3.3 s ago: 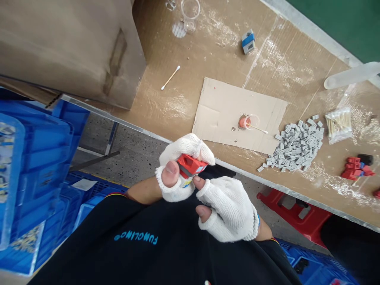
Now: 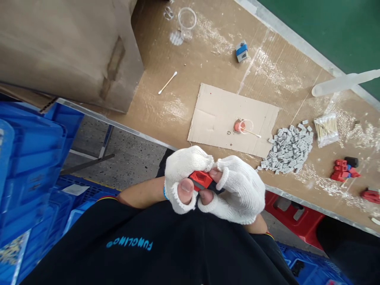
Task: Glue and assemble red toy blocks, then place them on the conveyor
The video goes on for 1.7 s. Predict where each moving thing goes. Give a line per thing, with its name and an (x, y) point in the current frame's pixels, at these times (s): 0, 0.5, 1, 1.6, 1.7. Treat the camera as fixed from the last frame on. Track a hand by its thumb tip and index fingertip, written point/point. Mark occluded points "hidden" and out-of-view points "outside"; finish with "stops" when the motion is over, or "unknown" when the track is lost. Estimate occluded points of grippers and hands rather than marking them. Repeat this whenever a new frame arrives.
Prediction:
red toy block assembly with blue and yellow end: (201, 180) (198, 166) (211, 173) stops
left hand: (191, 180)/(208, 178) (196, 154)/(206, 168) (203, 167)/(218, 173) (214, 159)/(216, 169) (213, 160)/(216, 169)
right hand: (189, 191)/(200, 182) (234, 180)/(232, 172) (282, 198)/(263, 191) (337, 208)/(292, 204) (345, 212)/(298, 208)

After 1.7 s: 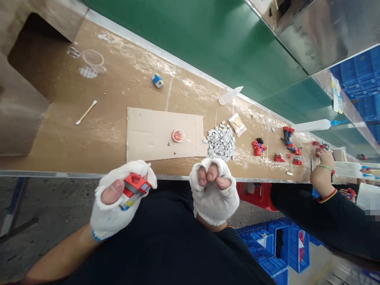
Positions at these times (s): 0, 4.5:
left hand: (124, 174)/(146, 181) (166, 170)/(170, 204)
right hand: (217, 176)/(211, 186) (167, 194)/(164, 170)

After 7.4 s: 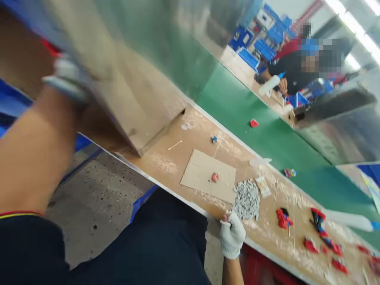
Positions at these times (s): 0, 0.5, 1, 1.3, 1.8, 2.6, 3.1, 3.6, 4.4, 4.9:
red toy block with light blue windows: hidden (192, 194) (214, 158) (214, 159) (215, 160) (219, 175) (218, 177) (218, 171) (214, 157) (214, 160)
cotton swab glue applicator: (223, 182) (223, 182) (222, 180) (220, 177) (233, 176) (233, 178) (231, 179) (242, 179) (224, 180) (224, 180)
gray and blue toy part: hidden (182, 187) hidden hidden hidden hidden hidden (209, 168) hidden hidden
right hand: (225, 214)/(222, 222) (234, 178)/(233, 177) (227, 180)/(224, 186) (223, 178)/(221, 183) (236, 175)/(237, 181) (233, 175)/(235, 187) (231, 177)/(233, 188) (243, 181)/(246, 187) (255, 183)/(255, 188) (246, 182)/(246, 187)

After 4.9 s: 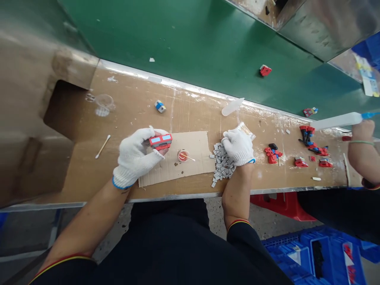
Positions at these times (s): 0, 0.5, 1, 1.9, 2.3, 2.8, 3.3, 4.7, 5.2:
red toy block with light blue windows: (160, 142) (168, 164) (168, 185) (176, 187) (176, 190) (173, 192) (170, 198) (170, 228) (170, 225)
small flat gray plastic piece: hidden (234, 179) (188, 197) hidden hidden (176, 199) (172, 205) hidden hidden
left hand: (168, 147)/(163, 137) (176, 173)/(167, 156) (173, 199)/(168, 176) (176, 197)/(179, 185) (176, 197)/(179, 189) (175, 200)/(176, 191) (176, 207)/(174, 192) (171, 242)/(159, 237) (176, 236)/(162, 236)
right hand: (224, 139)/(225, 144) (230, 177)/(228, 178) (184, 204)/(185, 205) (171, 195)/(183, 199) (172, 196)/(183, 200) (170, 198)/(181, 202) (171, 200)/(180, 204) (161, 243)/(171, 230) (161, 243)/(173, 224)

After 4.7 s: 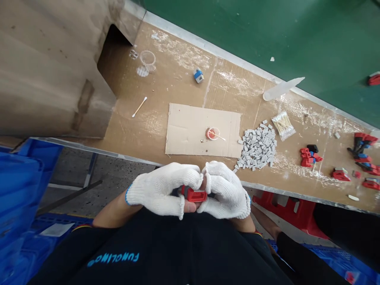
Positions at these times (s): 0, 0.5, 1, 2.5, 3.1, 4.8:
red toy block with light blue windows: (195, 195) (196, 192) (196, 183) (202, 184) (204, 189) hidden
gray and blue toy part: (183, 191) (184, 188) (180, 184) hidden hidden hidden
left hand: (195, 207)/(184, 199) (201, 203)/(187, 199) (206, 197)/(188, 187) (198, 197)/(190, 195) (211, 186)/(193, 198) unknown
right hand: (187, 204)/(197, 196) (186, 205)/(198, 191) (189, 193)/(203, 190) (188, 201)/(202, 177) (186, 206)/(198, 184) unknown

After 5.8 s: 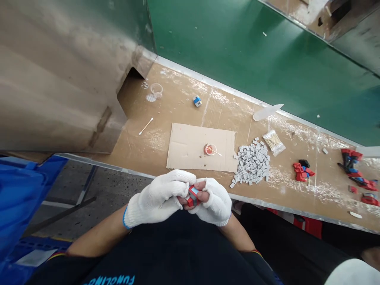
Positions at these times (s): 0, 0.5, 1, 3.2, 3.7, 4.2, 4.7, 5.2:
red toy block with light blue windows: (192, 196) (188, 173) (192, 152) (207, 190) (208, 188) stops
left hand: (188, 196)/(180, 206) (193, 185)/(187, 171) (194, 163)/(186, 145) (196, 181)/(193, 192) (191, 180)/(193, 192) (186, 178)/(191, 188) (199, 176)/(192, 187) (197, 179)/(195, 189)
right hand: (180, 197)/(182, 198) (229, 195)/(219, 169) (226, 157)/(228, 148) unknown

